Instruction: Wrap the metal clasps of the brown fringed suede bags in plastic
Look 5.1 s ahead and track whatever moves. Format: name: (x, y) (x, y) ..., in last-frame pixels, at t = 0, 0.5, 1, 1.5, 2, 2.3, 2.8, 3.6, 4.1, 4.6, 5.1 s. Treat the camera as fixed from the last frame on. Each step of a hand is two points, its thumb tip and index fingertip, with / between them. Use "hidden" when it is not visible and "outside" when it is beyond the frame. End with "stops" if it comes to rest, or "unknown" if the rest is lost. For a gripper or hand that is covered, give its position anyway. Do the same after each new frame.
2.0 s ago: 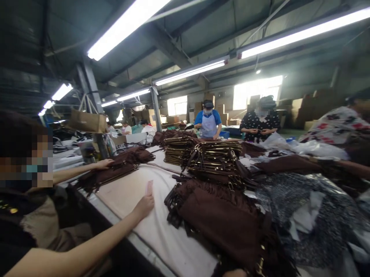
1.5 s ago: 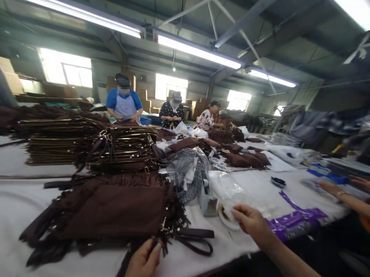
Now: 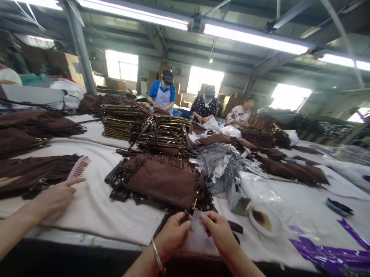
small clear plastic sleeve: (198, 232) (203, 256) (201, 258) (200, 258) (201, 257) (200, 257) (200, 258) (187, 233) (186, 229) (188, 227) (181, 224)
left hand: (195, 222)/(193, 223) (199, 221)/(194, 226) (199, 225)/(191, 232) (199, 226)/(189, 232) (201, 222)/(190, 230) (200, 223)/(190, 231) (199, 226)/(190, 234) (181, 223)/(181, 231) (183, 218)/(183, 226) (185, 214)/(184, 222) (183, 223)/(185, 232)
right hand: (201, 215)/(202, 225) (205, 247)/(205, 255) (202, 249)/(201, 255) (200, 248)/(200, 255) (202, 251)/(200, 256) (201, 250)/(200, 256) (198, 243)/(197, 250) (191, 215)/(194, 227) (187, 218)/(192, 227) (195, 221)/(190, 215) (188, 221)/(186, 226)

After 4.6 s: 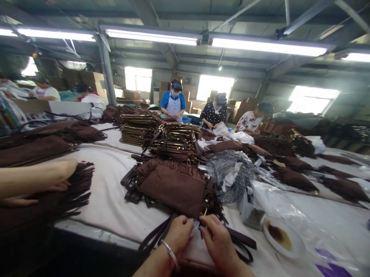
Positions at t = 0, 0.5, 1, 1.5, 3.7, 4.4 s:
small clear plastic sleeve: (196, 233) (189, 229) (190, 235) (190, 242) (194, 237) (188, 242)
left hand: (193, 220)/(192, 228) (190, 228)/(193, 237) (187, 233)/(190, 241) (191, 230)/(190, 245) (196, 235)/(192, 249) (189, 243)/(194, 252)
right hand: (203, 227)/(198, 221) (196, 227)/(194, 231) (189, 229)/(190, 233) (192, 232)/(193, 238) (253, 223)/(253, 231) (192, 238)/(196, 248)

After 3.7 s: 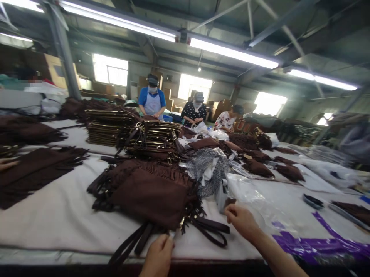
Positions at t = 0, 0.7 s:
small clear plastic sleeve: (173, 237) (167, 243)
left hand: (175, 235)/(171, 250) (168, 245)/(173, 253)
right hand: (226, 212)/(227, 219) (171, 238)/(175, 248)

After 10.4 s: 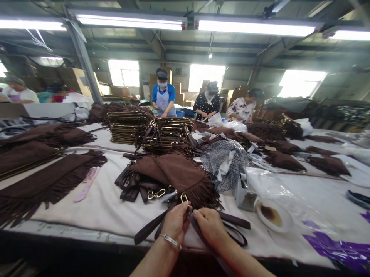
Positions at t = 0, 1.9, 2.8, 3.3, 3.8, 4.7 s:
long clear plastic sleeve: (202, 232) (189, 213) (188, 212) (187, 215) stops
left hand: (188, 202)/(189, 202) (182, 195)/(182, 202) (186, 193)/(187, 200) (182, 193)/(185, 195) (185, 205)/(190, 209) (184, 193)/(189, 200)
right hand: (196, 211)/(200, 226) (195, 223)/(196, 234) (186, 226)/(189, 233) unknown

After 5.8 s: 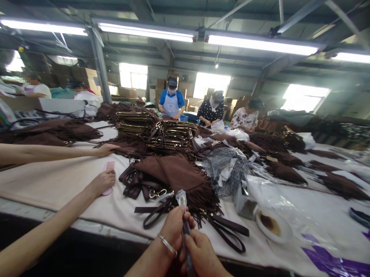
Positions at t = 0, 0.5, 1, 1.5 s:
long clear plastic sleeve: (185, 219) (187, 246) (182, 250) (180, 225)
right hand: (182, 231)/(183, 243) outside (192, 269)/outside (179, 233)/(179, 250)

